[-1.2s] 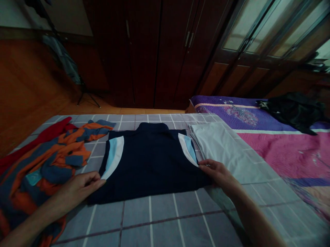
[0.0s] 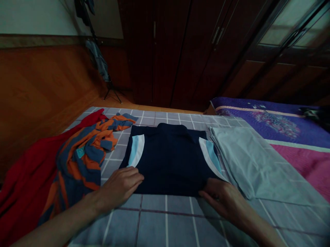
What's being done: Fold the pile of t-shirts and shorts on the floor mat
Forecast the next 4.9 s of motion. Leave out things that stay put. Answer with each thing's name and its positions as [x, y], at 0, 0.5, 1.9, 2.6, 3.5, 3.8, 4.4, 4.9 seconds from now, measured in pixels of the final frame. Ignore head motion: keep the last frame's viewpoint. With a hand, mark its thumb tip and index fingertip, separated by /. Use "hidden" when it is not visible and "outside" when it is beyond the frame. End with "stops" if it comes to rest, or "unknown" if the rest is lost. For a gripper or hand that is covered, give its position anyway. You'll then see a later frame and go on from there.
left hand: [141, 179]/[144, 182] [167, 188]/[176, 175] [130, 172]/[123, 172] [122, 176]/[121, 169] [156, 152]/[154, 135] unknown
right hand: [203, 189]/[206, 196] [187, 174]/[180, 165] [178, 171]/[178, 155] [177, 185]/[176, 156] [173, 196]/[171, 162] [174, 193]/[173, 159] [213, 172]/[215, 160] [214, 174]/[222, 181]

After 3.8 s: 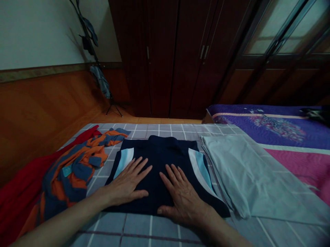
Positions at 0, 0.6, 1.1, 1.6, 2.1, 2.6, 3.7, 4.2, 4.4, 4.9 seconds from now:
navy shirt with white and light blue panels: [161, 172] [161, 172] [160, 176] [147, 173] [135, 166] [134, 166] [139, 174] [135, 175] [131, 175] [131, 172]
right hand: [158, 212]/[161, 173] [199, 186]/[203, 172] [203, 188]/[212, 196] [196, 171]/[195, 172] [111, 183]/[109, 174] [101, 192]/[102, 183] [132, 138]/[135, 137] [124, 138]/[124, 136] [120, 141]/[122, 134] [142, 212]/[137, 213]

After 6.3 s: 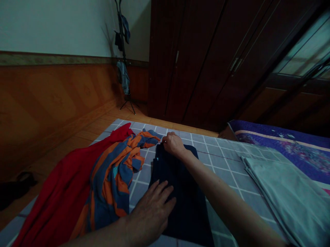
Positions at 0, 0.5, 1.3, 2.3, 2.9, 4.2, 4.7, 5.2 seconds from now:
navy shirt with white and light blue panels: [179, 189] [180, 188] [180, 188] [180, 188] [178, 188] outside outside outside
left hand: [165, 215]/[177, 200] [167, 217]/[178, 195] [170, 225]/[178, 197] [189, 164]/[187, 148] [158, 197]/[147, 185] outside outside/[317, 232] [284, 192]/[284, 195]
right hand: [166, 143]/[163, 143] [160, 146]/[162, 138] [158, 173]/[159, 157] outside/[185, 223] [204, 214]/[200, 202] outside outside outside

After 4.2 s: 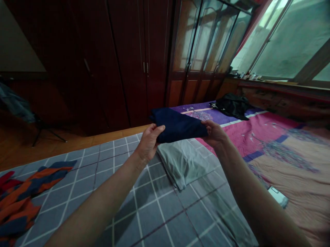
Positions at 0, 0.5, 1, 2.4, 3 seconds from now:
navy shirt with white and light blue panels: [179, 126] [184, 153] [185, 155] [185, 152] [136, 172]
left hand: [167, 126]/[163, 127] [182, 166]/[178, 165] [167, 151]/[167, 153] [158, 141]/[159, 137] [180, 149]/[176, 139]
right hand: [200, 123]/[201, 125] [201, 151]/[201, 155] [203, 157]/[203, 155] [180, 188]/[178, 179] [181, 179]/[180, 165]

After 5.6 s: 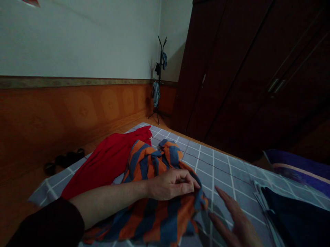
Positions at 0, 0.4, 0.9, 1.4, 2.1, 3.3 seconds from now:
orange and blue striped shirt: [154, 192] [158, 191] [163, 185] [178, 165] [185, 183] [173, 170]
left hand: [194, 186]/[191, 189] [155, 153]/[152, 151] [151, 142]/[148, 142] unknown
right hand: [215, 213]/[217, 190] [214, 199]/[210, 196] [231, 197]/[233, 197] outside [212, 204]/[207, 190] [212, 170]/[208, 173]

